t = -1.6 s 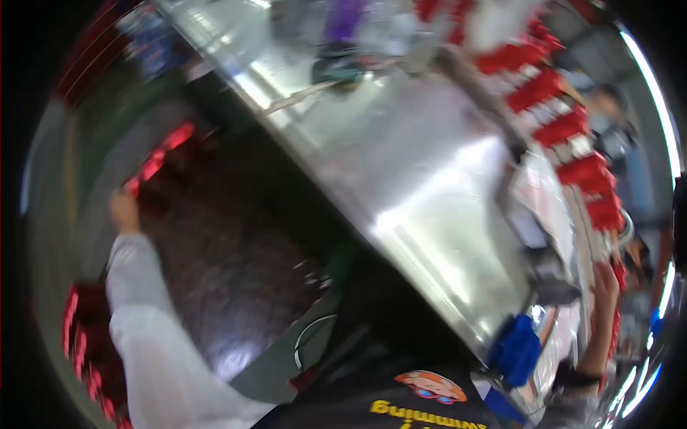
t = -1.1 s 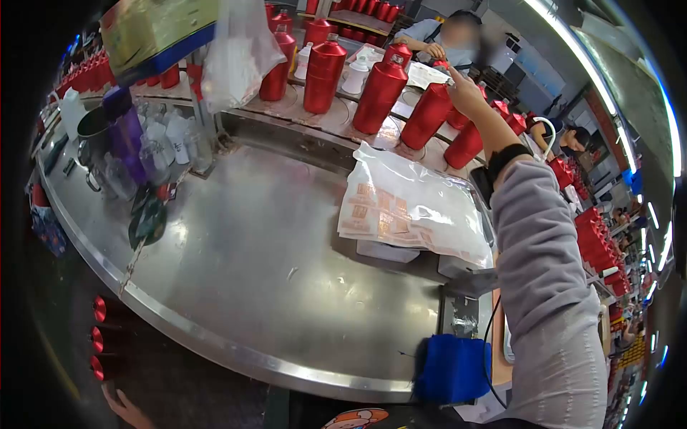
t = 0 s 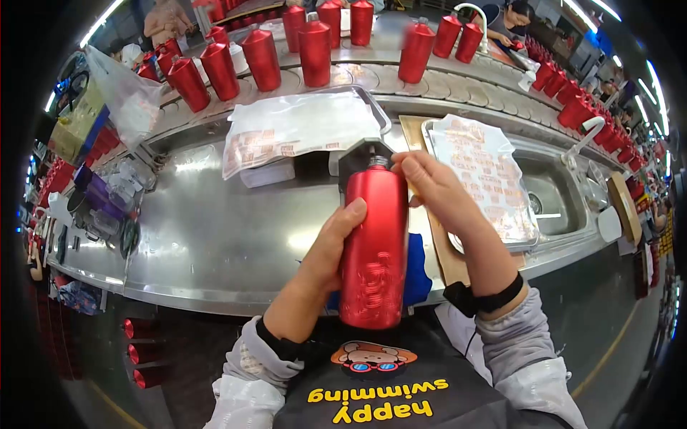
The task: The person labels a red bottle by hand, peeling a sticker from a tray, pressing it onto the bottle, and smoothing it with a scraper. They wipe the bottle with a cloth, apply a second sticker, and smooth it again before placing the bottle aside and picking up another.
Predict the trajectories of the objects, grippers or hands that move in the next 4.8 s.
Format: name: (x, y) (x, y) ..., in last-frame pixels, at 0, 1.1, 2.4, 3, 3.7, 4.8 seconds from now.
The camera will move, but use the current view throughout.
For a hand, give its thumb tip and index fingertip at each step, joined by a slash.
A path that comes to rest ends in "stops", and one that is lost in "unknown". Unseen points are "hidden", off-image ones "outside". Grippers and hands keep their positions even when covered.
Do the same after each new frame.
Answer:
red bottle: (374, 247) (376, 238) (339, 245) (341, 240) (366, 228) (366, 240)
clear sticker with gold lettering: hidden hidden (519, 161) (524, 164) (415, 185) (373, 198)
left hand: (362, 196)/(388, 200) (370, 306)/(347, 219) (379, 288)/(353, 226) (390, 279)/(365, 212) (361, 277)/(334, 203) (360, 200)/(334, 170)
right hand: (402, 159)/(390, 163) (399, 240)/(404, 199) (526, 162)/(530, 164) (531, 162)/(533, 161) (433, 167)/(441, 165) (377, 171)/(386, 171)

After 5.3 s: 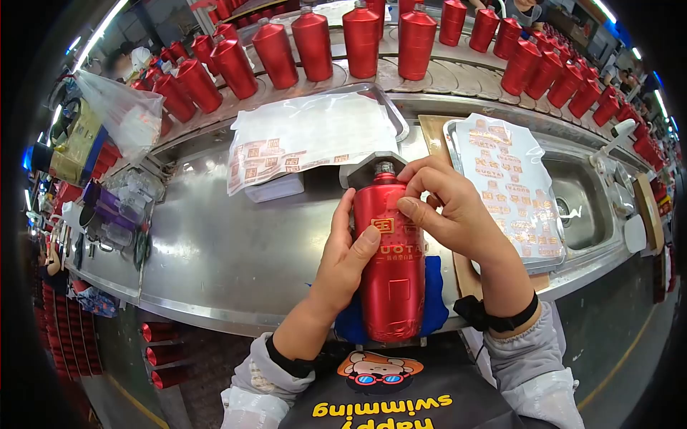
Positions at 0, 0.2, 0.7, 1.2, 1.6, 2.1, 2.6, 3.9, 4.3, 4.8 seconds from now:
red bottle: (391, 257) (387, 257) (383, 256) (376, 253) (366, 246) (360, 244) (359, 241) (353, 235) stops
clear sticker with gold lettering: (396, 234) (393, 233) (387, 232) (381, 229) (369, 223) (363, 221) (361, 220) (355, 213) stops
left hand: (372, 226)/(358, 194) (366, 225)/(356, 194) (368, 226)/(353, 190) (357, 214)/(349, 186) (345, 202)/(341, 180) (342, 205)/(335, 179) (352, 214)/(330, 178) (338, 187)/(338, 172) (348, 176)/(341, 167) (331, 175)/(337, 166)
right hand: (401, 205)/(414, 201) (400, 204)/(410, 201) (393, 201)/(405, 200) (385, 198)/(397, 197) (372, 192)/(382, 190) (380, 214)/(384, 185) (373, 224)/(381, 184) (369, 217)/(375, 181) unknown

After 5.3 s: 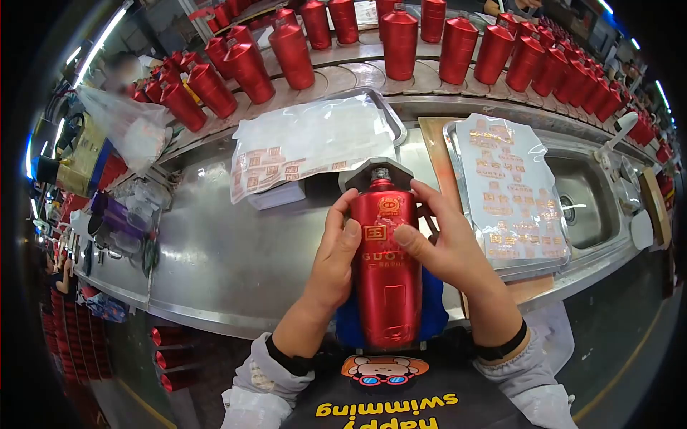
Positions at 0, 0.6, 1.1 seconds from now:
left hand: (352, 219)/(359, 193) (365, 222)/(358, 190) (359, 225)/(357, 189)

